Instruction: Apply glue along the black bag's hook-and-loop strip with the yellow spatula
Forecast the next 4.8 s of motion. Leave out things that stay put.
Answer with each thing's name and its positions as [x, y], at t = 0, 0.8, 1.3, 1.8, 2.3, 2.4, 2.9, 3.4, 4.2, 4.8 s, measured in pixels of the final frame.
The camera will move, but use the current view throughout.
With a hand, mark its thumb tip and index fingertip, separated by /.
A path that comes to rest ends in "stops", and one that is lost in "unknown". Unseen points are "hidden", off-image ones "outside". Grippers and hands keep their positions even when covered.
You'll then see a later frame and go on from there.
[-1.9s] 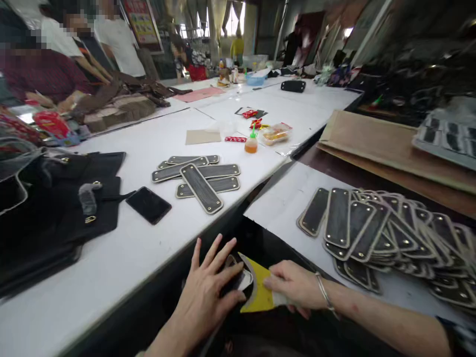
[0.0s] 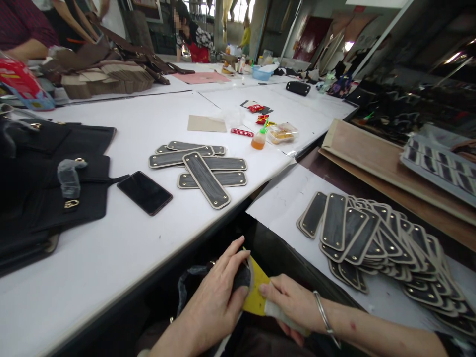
yellow spatula: [263, 298] [279, 337] [270, 281] [288, 276] [251, 246] [251, 242] [247, 247] [249, 248] [254, 257] [262, 282]
black bag with white-edged strip: [222, 317] [215, 351] [225, 336] [225, 343] [227, 326] [229, 323] [228, 322] [230, 324] [228, 330] [215, 355]
left hand: [237, 289]/[250, 256] [238, 260]/[245, 258] [245, 267]/[251, 261] [242, 271]/[249, 273] [236, 268]/[220, 234] [235, 268]/[217, 233] [237, 268]/[234, 241] [239, 267]/[244, 251] [242, 266]/[248, 258] [235, 260]/[242, 261]
right hand: [257, 285]/[266, 309] [272, 322]/outside [260, 273]/[246, 265] [277, 269]/[278, 284] [240, 234]/[252, 235] [236, 233]/[249, 232] [229, 242]/[240, 236] [229, 247]/[240, 238] [232, 248]/[244, 244] [246, 267]/[256, 265]

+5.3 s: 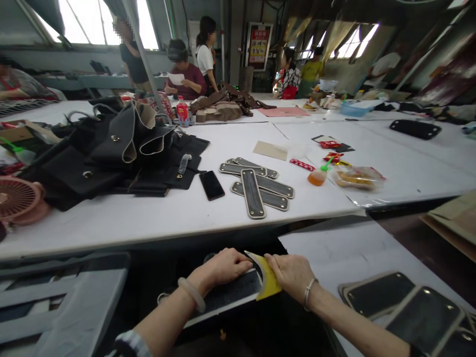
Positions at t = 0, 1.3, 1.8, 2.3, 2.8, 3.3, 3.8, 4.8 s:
yellow spatula: [272, 278] [244, 267] [175, 280] [169, 279] [171, 277] [176, 279] [186, 287] [181, 277]
black bag with white-edged strip: [222, 297] [214, 302] [208, 299] [200, 302] [196, 306] [195, 309] [202, 305] [210, 299]
left hand: [250, 266]/[244, 281] [149, 306]/[168, 287] [150, 309]/[143, 296] [150, 311]/[151, 290] [150, 309]/[156, 287] [153, 311]/[156, 283] [149, 308]/[163, 284] [156, 310]/[170, 286]
right hand: [270, 256]/[275, 270] [234, 252]/[244, 257] [154, 278]/[175, 268] [144, 296]/[163, 274] [147, 296]/[164, 275] [152, 292]/[169, 275] [163, 291]/[182, 280] [165, 269]/[189, 278]

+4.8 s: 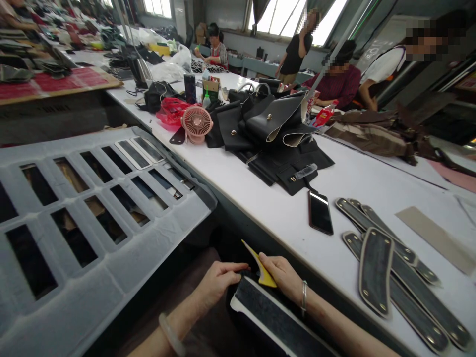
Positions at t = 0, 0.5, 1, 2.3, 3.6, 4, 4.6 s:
yellow spatula: [265, 273] [260, 258] [257, 253] [227, 341] hidden hidden [228, 321]
left hand: [240, 278]/[250, 268] [242, 277]/[253, 269] [246, 275]/[253, 268] [227, 311]/[233, 355] unknown
right hand: [258, 253]/[266, 279] [256, 239]/[258, 269] [251, 254]/[258, 260] [229, 322]/[202, 348] unknown

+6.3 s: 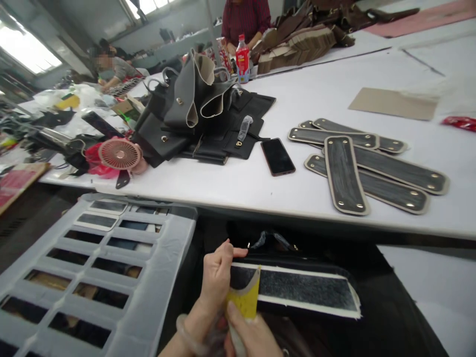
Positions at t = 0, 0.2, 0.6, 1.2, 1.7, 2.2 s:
yellow spatula: [240, 311] [264, 305] [275, 190] stops
black bag with white-edged strip: [294, 290] [293, 293] [290, 292] [286, 288] stops
left hand: [231, 245]/[246, 256] [202, 254]/[223, 243] [212, 276]/[221, 256] [218, 281]/[223, 258] [226, 264]/[235, 257] [224, 268]/[237, 259]
right hand: [230, 301]/[220, 339] [250, 293]/[246, 306] [271, 194]/[276, 185] [317, 226]/[312, 224] [338, 261]/[319, 260] [335, 260]/[319, 262]

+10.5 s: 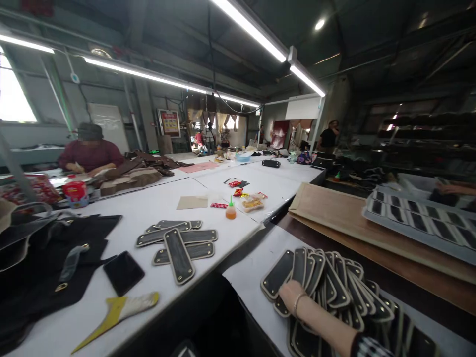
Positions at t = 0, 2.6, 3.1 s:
right hand: [281, 301]/[284, 299] [189, 350]/[189, 339] [193, 352]/[194, 334]

